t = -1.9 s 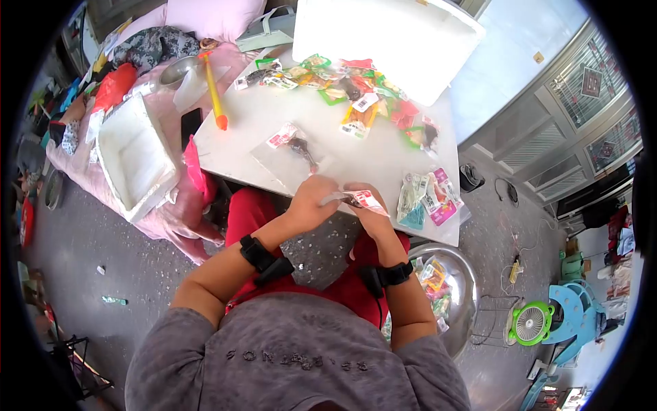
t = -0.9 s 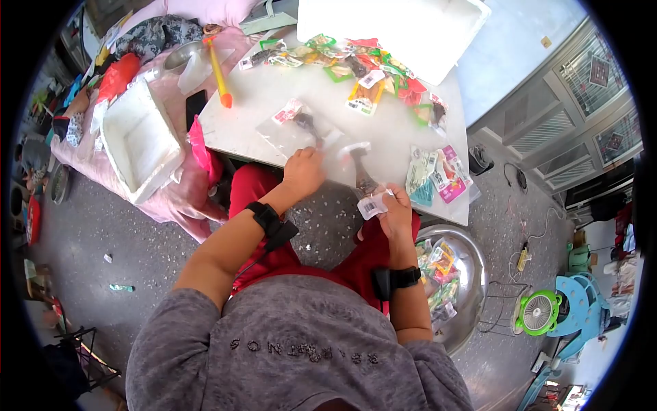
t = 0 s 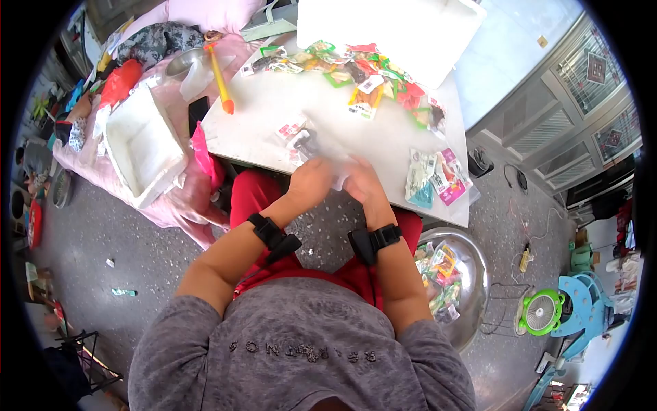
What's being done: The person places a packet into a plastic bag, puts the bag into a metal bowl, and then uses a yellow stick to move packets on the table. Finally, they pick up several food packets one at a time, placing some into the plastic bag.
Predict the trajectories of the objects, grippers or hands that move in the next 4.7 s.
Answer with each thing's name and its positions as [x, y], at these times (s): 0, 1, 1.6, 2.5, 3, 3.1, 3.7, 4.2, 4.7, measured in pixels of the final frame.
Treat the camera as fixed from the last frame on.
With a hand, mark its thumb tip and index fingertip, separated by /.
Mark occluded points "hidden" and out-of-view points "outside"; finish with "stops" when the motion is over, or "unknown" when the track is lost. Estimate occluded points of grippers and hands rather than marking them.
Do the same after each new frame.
clear plastic zip bag: [310, 149] [306, 137] [300, 134] [302, 136] [299, 138] [299, 138] [298, 138] stops
clear packet of dark meat: [320, 157] [297, 137] [297, 137] [297, 137] [297, 137] [297, 137] [297, 137] [297, 137] hidden
clear packet of dark meat: [436, 117] [436, 117] [435, 110] [428, 117] [347, 165] [345, 167] [345, 173] [344, 174] [326, 158]
left hand: [330, 174]/[327, 174] [324, 166]/[324, 162] [323, 170]/[325, 162] [323, 164]/[324, 160] [325, 157]/[324, 156] [323, 155]/[322, 154] [317, 157]/[317, 155] [316, 162]/[316, 159] [320, 170]/[320, 166]
right hand: [344, 161]/[340, 155] [433, 149]/[433, 146] [423, 118]/[440, 116] [444, 136]/[440, 135] [378, 190]/[376, 182] [368, 197]/[366, 188] [369, 201]/[368, 193] [370, 200]/[370, 195] [345, 185]/[346, 179]

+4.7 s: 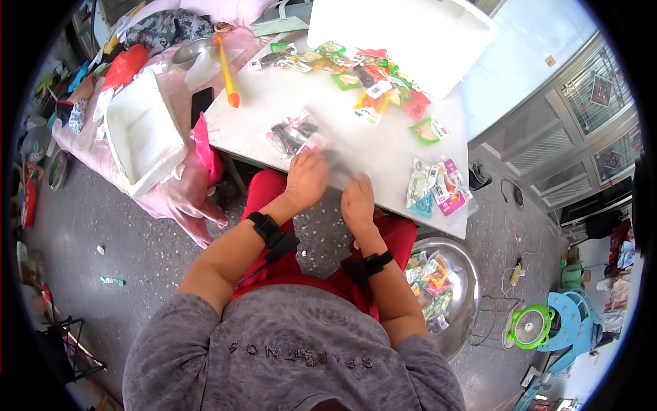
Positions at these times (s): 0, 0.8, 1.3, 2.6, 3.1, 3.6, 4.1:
clear plastic zip bag: [303, 143] [315, 154] [313, 157] [314, 156] [359, 193] [374, 195] [357, 270]
clear packet of dark meat: [331, 160] [320, 154] [310, 153] [308, 148] hidden hidden hidden
left hand: [324, 172]/[325, 167] [321, 174]/[322, 171] [324, 182]/[324, 180] [308, 171]/[310, 169] [331, 168]/[355, 148] [347, 168]/[360, 166] [351, 238]/[374, 235]
right hand: [348, 188]/[349, 182] [348, 182]/[347, 179] [338, 176]/[339, 174] [349, 172]/[350, 161] [403, 153]/[400, 156] [418, 173]/[415, 176] [373, 269]/[381, 231]

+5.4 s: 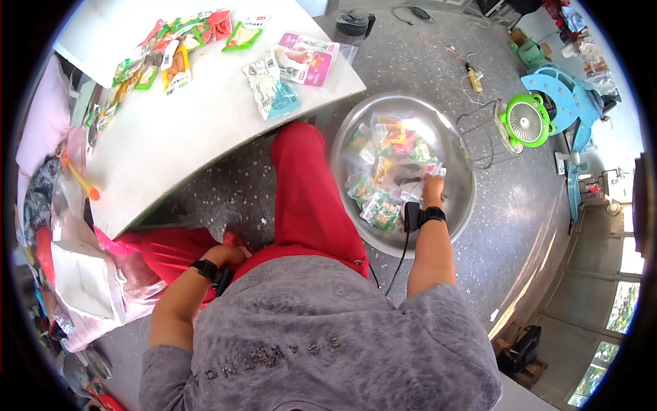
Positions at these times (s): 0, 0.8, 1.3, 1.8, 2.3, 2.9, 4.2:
clear plastic zip bag: [413, 179] hidden hidden hidden hidden hidden [377, 173]
left hand: [254, 257]/[249, 263] [248, 258]/[245, 260] [240, 242]/[239, 240] [109, 272]/[109, 270] [98, 282]/[94, 280] [87, 282]/[89, 283] [140, 201]/[142, 203]
right hand: [426, 175]/[429, 176] [366, 130]/[367, 124] [276, 150]/[273, 139] [272, 152]/[270, 144] [271, 153]/[268, 146] [272, 151]/[268, 145] [158, 177]/[159, 182]

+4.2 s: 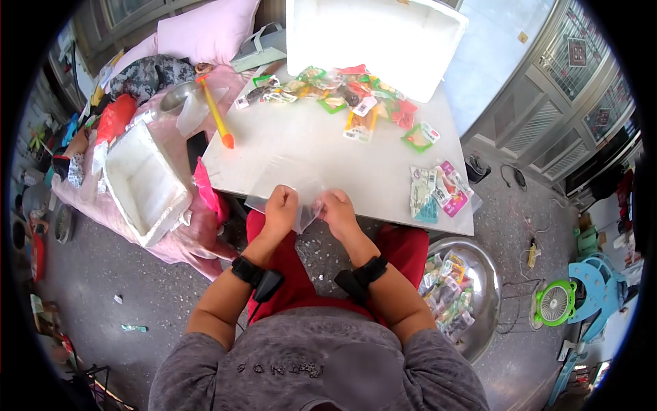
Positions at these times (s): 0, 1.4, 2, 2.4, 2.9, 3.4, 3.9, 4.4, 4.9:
clear plastic zip bag: [287, 192] [304, 185] [303, 193] [303, 201] [301, 200] [292, 208] [268, 256] [271, 250] [256, 240]
yellow stick with orange ends: [216, 112] [216, 112] [216, 112] [216, 112] [215, 109] [269, 121] [325, 172] [328, 170] [358, 151]
clear packet of dark meat: [253, 96] hidden [284, 106] [299, 141] stops
green-edged snack packet: [265, 81] hidden [301, 100] [339, 170] stops
left hand: [294, 194]/[293, 197] [282, 82]/[272, 75] [316, 124]/[310, 114] [270, 117]/[261, 102] [232, 127]/[229, 126] [274, 210]/[258, 176] [302, 261]/[310, 244] [306, 248]/[308, 242] [282, 248]/[279, 239]
right hand: [323, 193]/[319, 197] [343, 192]/[346, 186] [343, 192]/[345, 185] [344, 194]/[346, 189] [344, 194]/[345, 190] [315, 206]/[314, 204] [308, 246]/[304, 245] [310, 230]/[309, 226] [353, 203]/[359, 193]

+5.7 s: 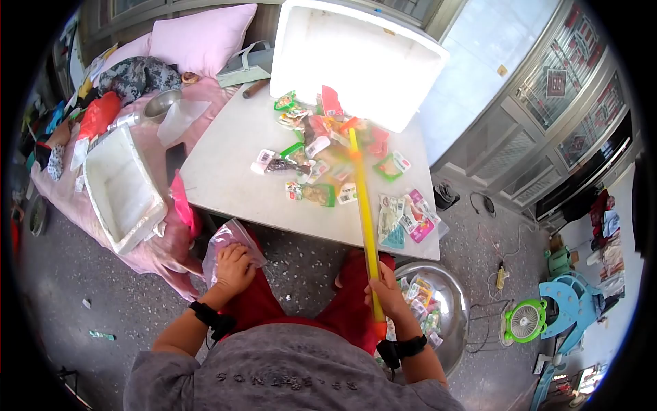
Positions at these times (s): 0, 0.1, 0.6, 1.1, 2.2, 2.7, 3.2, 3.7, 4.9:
yellow stick with orange ends: [364, 211] [362, 222] [387, 203] [371, 238] [378, 195] [345, 182] [355, 207] [295, 197] [328, 202]
red snack packet: [331, 101] [331, 101] [331, 101] [331, 101] [331, 101] [331, 101] [317, 131] stops
left hand: [251, 266]/[251, 258] [252, 266]/[252, 258] [253, 266]/[252, 261] [254, 266]/[254, 260] [254, 266]/[253, 259] [249, 266]/[249, 258] [253, 265]/[251, 258] [262, 269]/[259, 260] [266, 270]/[262, 260]
right hand: [370, 282]/[373, 263] [371, 299]/[374, 279] [389, 251]/[393, 239] [376, 319]/[382, 298] [377, 246]/[385, 232] [349, 228]/[355, 212] [371, 267]/[375, 248] [312, 258]/[317, 235] [351, 255]/[351, 238]

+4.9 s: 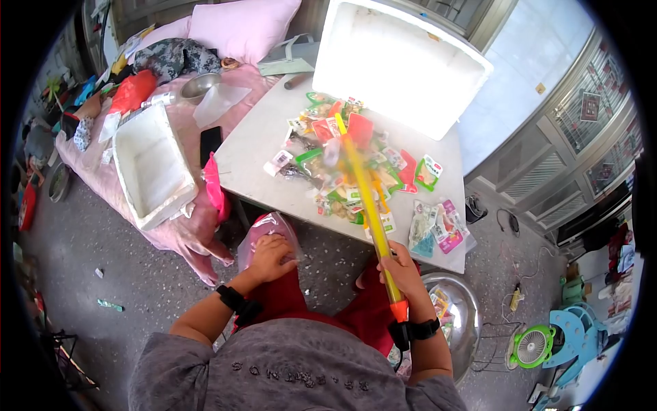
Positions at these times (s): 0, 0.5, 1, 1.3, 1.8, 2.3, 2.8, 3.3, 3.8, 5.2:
clear plastic zip bag: [269, 239] [267, 240] [268, 239] [268, 240] [268, 240] [267, 239] [268, 240] [257, 244] [263, 251] [273, 252]
yellow stick with orange ends: [369, 202] [352, 168] [366, 191] [393, 184] [379, 183] [347, 179] [367, 204] [269, 205] [275, 196] [259, 168]
left hand: [295, 263]/[291, 252] [292, 263]/[290, 252] [293, 262]/[289, 252] [292, 262]/[288, 251] [293, 262]/[289, 252] [291, 263]/[287, 253] [292, 262]/[290, 251] [294, 259]/[291, 249] [290, 229]/[292, 230] [277, 229]/[279, 226]
right hand: [383, 259]/[384, 242] [360, 208]/[364, 196] [390, 260]/[392, 241] [398, 224]/[402, 212] [392, 230]/[396, 215] [362, 225]/[366, 209] [381, 274]/[386, 252] [306, 266]/[311, 241] [300, 267]/[299, 244] [292, 239]/[299, 229]

